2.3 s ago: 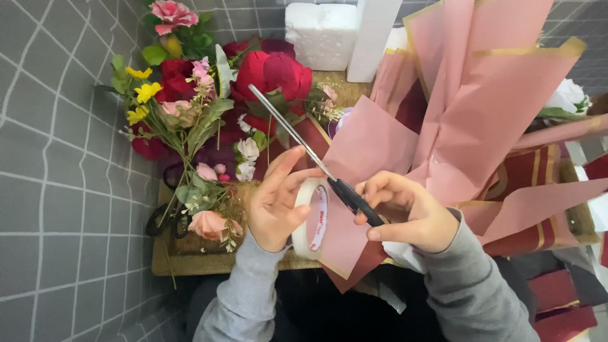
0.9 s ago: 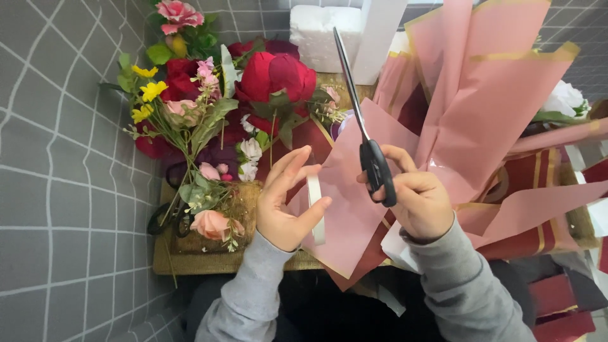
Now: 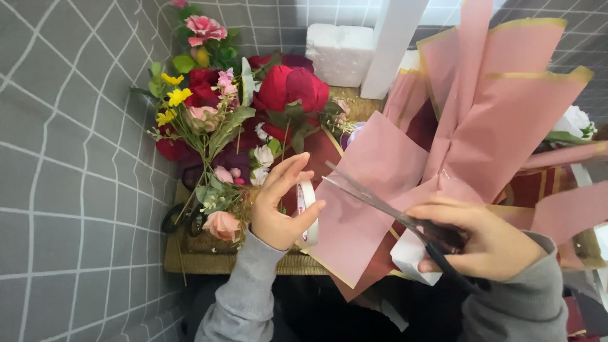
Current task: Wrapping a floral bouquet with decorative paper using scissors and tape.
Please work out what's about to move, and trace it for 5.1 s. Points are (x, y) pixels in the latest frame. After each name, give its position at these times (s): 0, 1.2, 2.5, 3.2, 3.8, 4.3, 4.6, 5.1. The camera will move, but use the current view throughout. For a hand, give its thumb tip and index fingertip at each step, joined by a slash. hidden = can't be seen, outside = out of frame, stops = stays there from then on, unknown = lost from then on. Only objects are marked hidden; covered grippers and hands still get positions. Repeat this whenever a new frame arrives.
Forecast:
black-handled scissors: (404, 219) (395, 218) (357, 190) (350, 184) stops
roll of clear tape: (307, 213) (312, 218) (301, 202) (282, 191) stops
folded pink paper sheet with gold edge: (565, 211) (565, 211) (565, 211) (565, 211) (565, 211) (541, 193) (554, 203) outside
short strip of clear tape: hidden (318, 183) (285, 157) (402, 190) hidden hidden hidden hidden
left hand: (319, 207)/(307, 159) (327, 216)/(323, 168) (302, 179)/(285, 144) (385, 216)/(384, 175) (515, 224)/(531, 182) (496, 251)/(506, 205) (495, 253)/(503, 215) (530, 274)/(573, 247)
right hand: (422, 275)/(407, 224) (433, 257)/(402, 217) (361, 214)/(363, 190) (426, 208)/(421, 180) (542, 203)/(554, 199) outside (594, 247)/outside (578, 308)/(565, 250)

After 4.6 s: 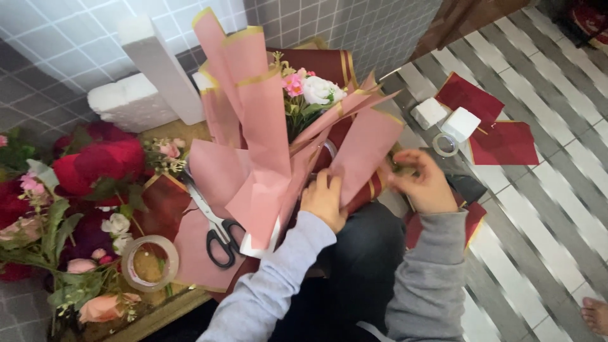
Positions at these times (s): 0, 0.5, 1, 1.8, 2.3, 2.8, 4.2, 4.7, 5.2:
folded pink paper sheet with gold edge: (361, 155) (354, 172) (310, 163) (306, 163) (307, 154) (308, 145) (291, 155) (313, 153) (314, 134)
left hand: (345, 213)/(337, 181) (323, 243)/(330, 214) (280, 212)/(278, 197) (289, 220)/(290, 197) (279, 220)/(285, 197) (278, 215)/(280, 194) (284, 220)/(286, 199) (284, 218)/(286, 199) (286, 213)/(295, 196)
right hand: (390, 178)/(402, 153) (374, 242)/(352, 204) (325, 213)/(313, 175) (337, 203)/(329, 167) (362, 142)/(348, 128) (373, 126)/(361, 123) (270, 96)/(259, 79) (328, 143)/(336, 117) (323, 195)/(330, 180)

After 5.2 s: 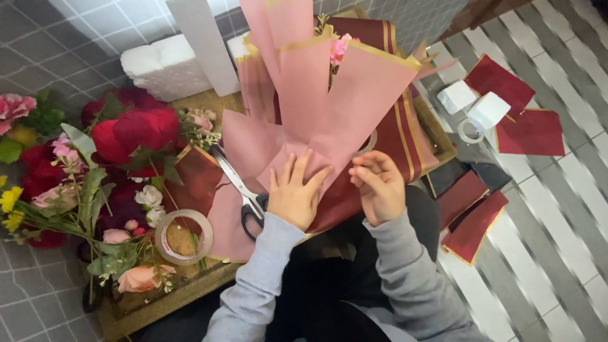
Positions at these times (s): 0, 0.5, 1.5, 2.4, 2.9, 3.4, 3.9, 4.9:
short strip of clear tape: hidden hidden (328, 169) (301, 152) (297, 152) stops
left hand: (321, 186)/(331, 169) (318, 184)/(326, 177) (317, 184)/(324, 167) (314, 183)/(321, 170) (315, 181)/(323, 169) (315, 181)/(320, 172) stops
right hand: (361, 170)/(369, 155) (341, 179)/(339, 159) (332, 172)/(341, 155) (303, 150)/(300, 142) (306, 149)/(300, 141) (306, 152)/(302, 147) (303, 154)/(299, 147) (303, 143)/(302, 130)

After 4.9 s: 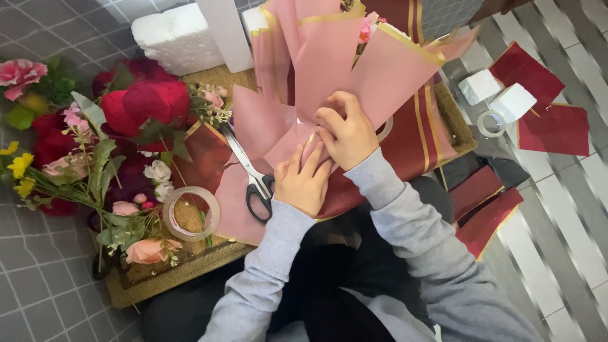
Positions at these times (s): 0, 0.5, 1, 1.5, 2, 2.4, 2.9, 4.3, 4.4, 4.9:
roll of clear tape: (191, 213) (191, 213) (191, 213) (191, 213) (191, 213) (191, 213) (191, 213) (198, 221) (193, 218) (178, 207)
folded pink paper sheet with gold edge: (380, 85) (380, 89) (383, 88) (383, 90) (384, 91) (389, 86) (393, 99) (291, 197) stops
short strip of clear tape: (311, 140) (310, 141) (309, 144) (312, 148) (316, 152) stops
left hand: (326, 168)/(330, 160) (326, 168)/(331, 159) (328, 169)/(330, 162) (325, 171)/(328, 159) (329, 173)/(329, 159) (329, 171)/(332, 160) (334, 175)/(337, 164) (225, 234)/(208, 179) (221, 233)/(204, 181) (229, 214)/(163, 197)
right hand: (318, 127)/(318, 114) (319, 132)/(322, 126) (314, 133)/(309, 128) (304, 162)/(306, 140) (315, 180)/(312, 138) (337, 170)/(330, 147) (353, 153)/(359, 145) (217, 184)/(215, 155) (213, 192)/(206, 163) (230, 216)/(213, 211)

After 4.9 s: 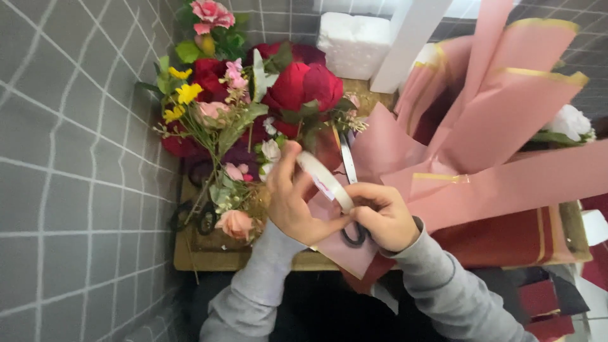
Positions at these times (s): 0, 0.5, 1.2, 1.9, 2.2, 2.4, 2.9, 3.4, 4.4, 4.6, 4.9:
roll of clear tape: (325, 182) (341, 191) (354, 195) (350, 194) (348, 211) (348, 213) (349, 206) (340, 196) (341, 195) (332, 190) (336, 192)
left hand: (358, 209)/(318, 167) (351, 203)/(325, 177) (349, 198)/(362, 195) (371, 237)/(352, 177) (355, 251)/(358, 191) (353, 252)/(360, 194) (371, 246)/(346, 185) (363, 213)/(322, 168) (356, 207)/(316, 171) (355, 217)/(301, 163) (361, 218)/(306, 163)
right hand: (354, 212)/(341, 200) (371, 223)/(345, 221) (383, 211)/(365, 211) (369, 204)/(349, 203) (372, 232)/(367, 205) (379, 231)/(368, 219) (371, 195)/(358, 174) (365, 222)/(349, 189) (372, 221)/(348, 212) (360, 219)/(341, 211) (363, 212)/(347, 219)

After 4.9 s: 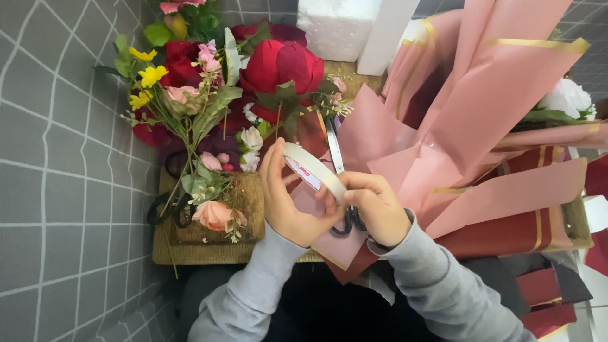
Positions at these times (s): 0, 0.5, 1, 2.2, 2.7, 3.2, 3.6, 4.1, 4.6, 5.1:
roll of clear tape: (314, 174) (316, 174) (319, 175) (321, 173) (319, 172) (313, 186) (317, 195) (316, 203) stops
left hand: (344, 201)/(280, 143) (343, 202)/(286, 146) (346, 207)/(291, 148) (347, 202)/(294, 144) (348, 202)/(293, 143) (334, 233)/(306, 144) (330, 237)/(320, 166) (310, 194)/(319, 171) (305, 186)/(317, 177) (301, 184)/(317, 177)
right hand: (343, 194)/(326, 203) (342, 195)/(333, 202) (345, 193)/(335, 203) (348, 200)/(333, 207) (339, 197)/(332, 206) (319, 218)/(321, 176) (337, 214)/(332, 197) (336, 224)/(328, 214) (340, 221)/(333, 212) (346, 219)/(334, 209)

